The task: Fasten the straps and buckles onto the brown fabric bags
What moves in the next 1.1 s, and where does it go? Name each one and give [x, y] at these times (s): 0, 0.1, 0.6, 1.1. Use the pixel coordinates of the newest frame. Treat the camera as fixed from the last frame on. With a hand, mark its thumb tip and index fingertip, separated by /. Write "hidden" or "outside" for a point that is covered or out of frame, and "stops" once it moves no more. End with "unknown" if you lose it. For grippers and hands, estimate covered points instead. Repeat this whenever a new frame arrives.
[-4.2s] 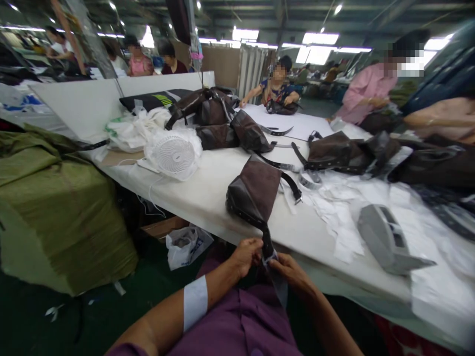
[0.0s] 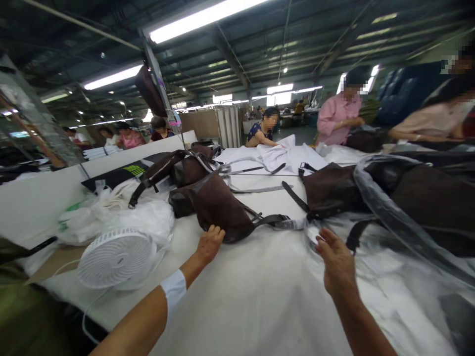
brown bag with black straps: [220, 208] [214, 220] [209, 284] [228, 272]
left hand: [221, 235]/[222, 237] [218, 253]/[220, 256] outside/[232, 354] outside/[302, 325]
right hand: [320, 240]/[324, 228] [297, 247]/[302, 233] [254, 271]/[268, 295] [287, 320]/[274, 305]

